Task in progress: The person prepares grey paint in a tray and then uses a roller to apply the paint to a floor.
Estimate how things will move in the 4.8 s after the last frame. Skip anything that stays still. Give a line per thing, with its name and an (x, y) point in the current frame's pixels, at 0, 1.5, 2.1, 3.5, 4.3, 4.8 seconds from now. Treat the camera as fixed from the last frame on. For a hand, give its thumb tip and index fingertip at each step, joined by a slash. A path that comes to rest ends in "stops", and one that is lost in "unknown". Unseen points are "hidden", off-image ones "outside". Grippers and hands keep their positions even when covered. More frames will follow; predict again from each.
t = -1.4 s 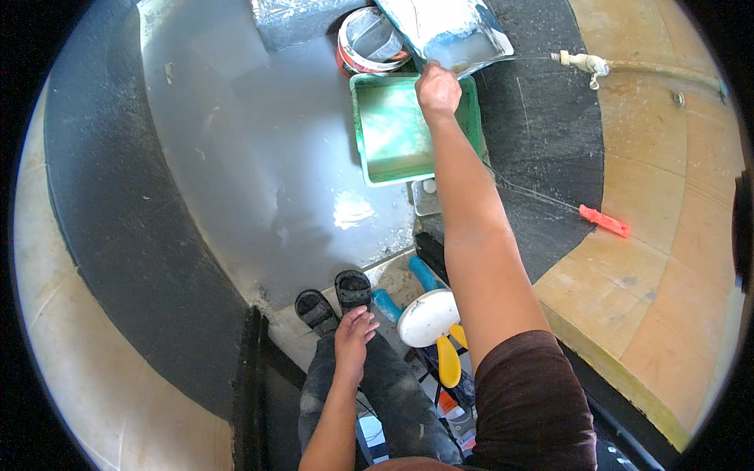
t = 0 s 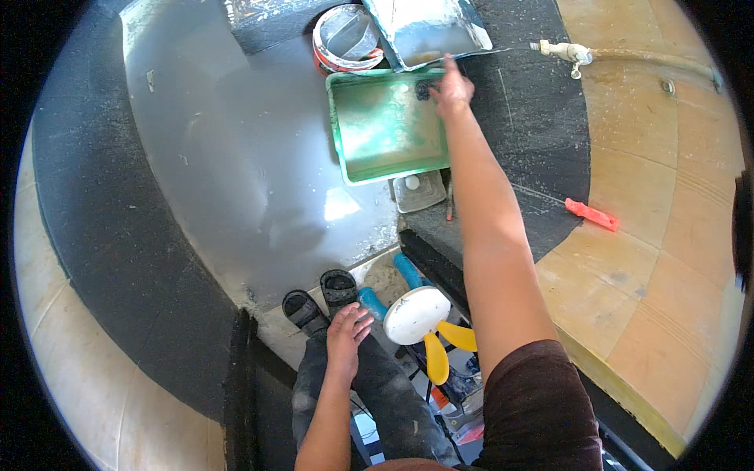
green plastic basin: (391, 126) (391, 126) (391, 126) (391, 126) (392, 126) (281, 238)
left hand: (354, 312)/(359, 306) (360, 306)/(368, 304) (365, 308)/(372, 304) (367, 322)/(375, 317) (325, 325)/(337, 318) (251, 334)/(226, 321)
right hand: (449, 57)/(450, 72) (572, 41)/(561, 40) (571, 36)/(556, 39) (323, 205)/(344, 177) (395, 170)/(401, 162) (340, 221)/(340, 212)

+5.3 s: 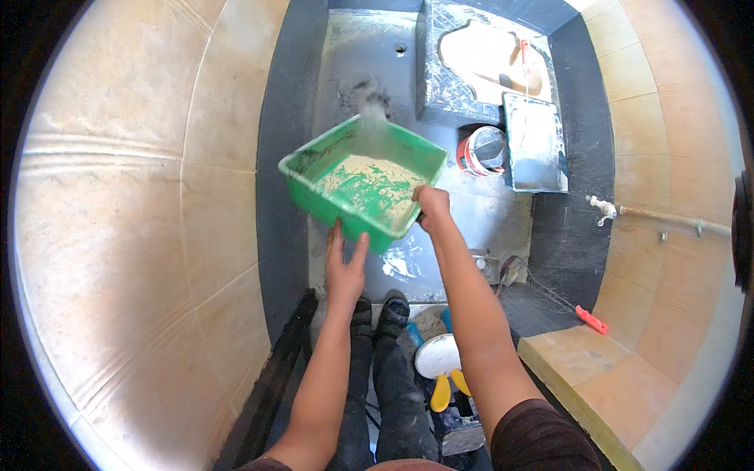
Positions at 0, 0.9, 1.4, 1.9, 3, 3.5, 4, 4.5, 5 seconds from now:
green plastic basin: (363, 184) (375, 285) (425, 264) (464, 238) (517, 225) stops
left hand: (363, 237)/(337, 221) (367, 327)/(337, 315) (449, 325)/(415, 282) (417, 334)/(394, 300) (320, 316)/(318, 313) (284, 94)/(275, 84) (291, 115)/(287, 91) (299, 144)/(287, 126) (290, 157)/(280, 138)
right hand: (412, 195)/(410, 193) (412, 301)/(409, 298) (423, 291)/(412, 290) (471, 271)/(471, 267) (504, 352)/(510, 345) (578, 259)/(573, 259) (397, 63)/(398, 60) (383, 85)/(376, 81) (378, 76)/(378, 73)

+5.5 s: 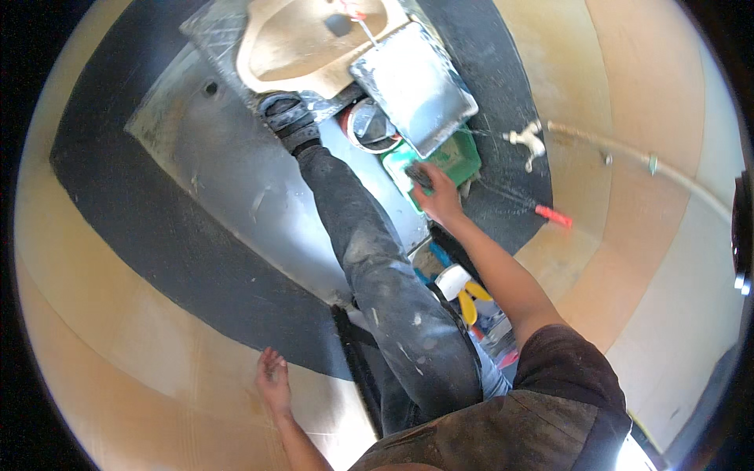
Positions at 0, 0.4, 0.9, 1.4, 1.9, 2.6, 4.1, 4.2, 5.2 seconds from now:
dark scrubbing pad: (419, 177) (465, 232) hidden hidden hidden hidden hidden hidden hidden
left hand: (286, 365)/(272, 353) (293, 373)/(283, 362) (301, 383)/(291, 371) (299, 391)/(295, 385) (306, 385)/(297, 373) (367, 355)/(359, 346) (388, 350)/(386, 347) (388, 349)/(387, 346) (399, 351)/(400, 334)
right hand: (414, 188)/(416, 167) (463, 238)/(471, 228) (413, 272)/(418, 263) (553, 255)/(569, 242) unknown

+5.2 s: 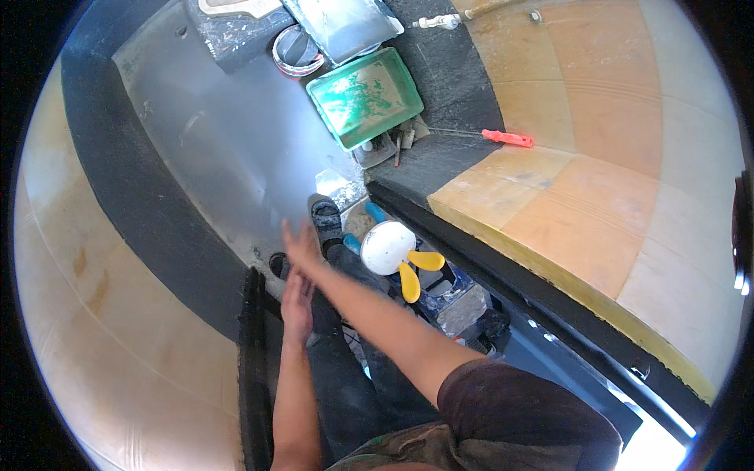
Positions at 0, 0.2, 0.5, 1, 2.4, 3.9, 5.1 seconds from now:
long paint roller with red handle: (469, 133) (469, 133) (478, 136) (471, 134) (193, 120) (232, 112) (209, 56)
left hand: (291, 278)/(300, 263) (311, 284)/(312, 273) (289, 315)/(290, 309) (311, 312)/(307, 303) (313, 303)/(307, 298) (318, 294)/(311, 289) (301, 273)/(292, 268)
right hand: (284, 222)/(307, 214) (434, 143)/(445, 136) (486, 137)/(510, 140) (493, 145)/(503, 145) (196, 148)/(206, 157) (258, 160)/(271, 156) (214, 81)/(224, 83)

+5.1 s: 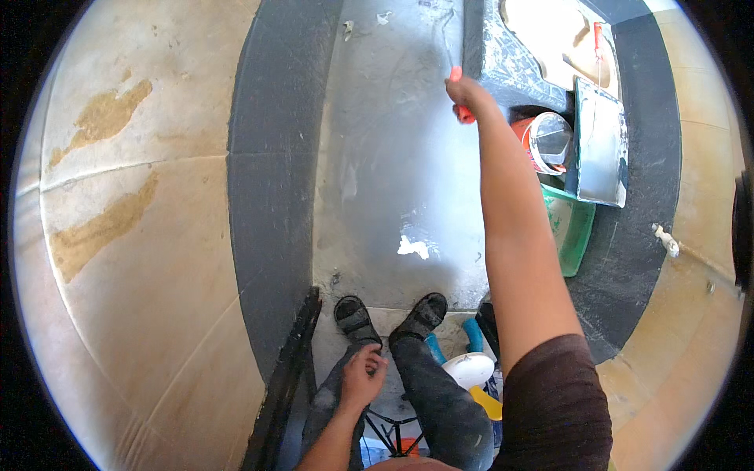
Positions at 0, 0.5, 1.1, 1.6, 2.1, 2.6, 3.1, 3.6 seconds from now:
long paint roller with red handle: (450, 57) (440, 58) (453, 63) (406, 181) (365, 70) (392, 153) (415, 284) (477, 280)
left hand: (384, 362)/(377, 349) (377, 361)/(367, 349) (384, 361)/(374, 347) (391, 369)/(379, 356) (394, 371)/(383, 358) (389, 373)/(378, 360) (386, 355)/(375, 345) (406, 218)/(364, 199)
right hand: (448, 87)/(451, 99) (442, 85)/(454, 103) (459, 86)/(473, 106) (408, 263)/(427, 236) (368, 117)/(382, 96) (407, 211)/(414, 192) (428, 359)/(438, 337) (461, 380)/(480, 359)

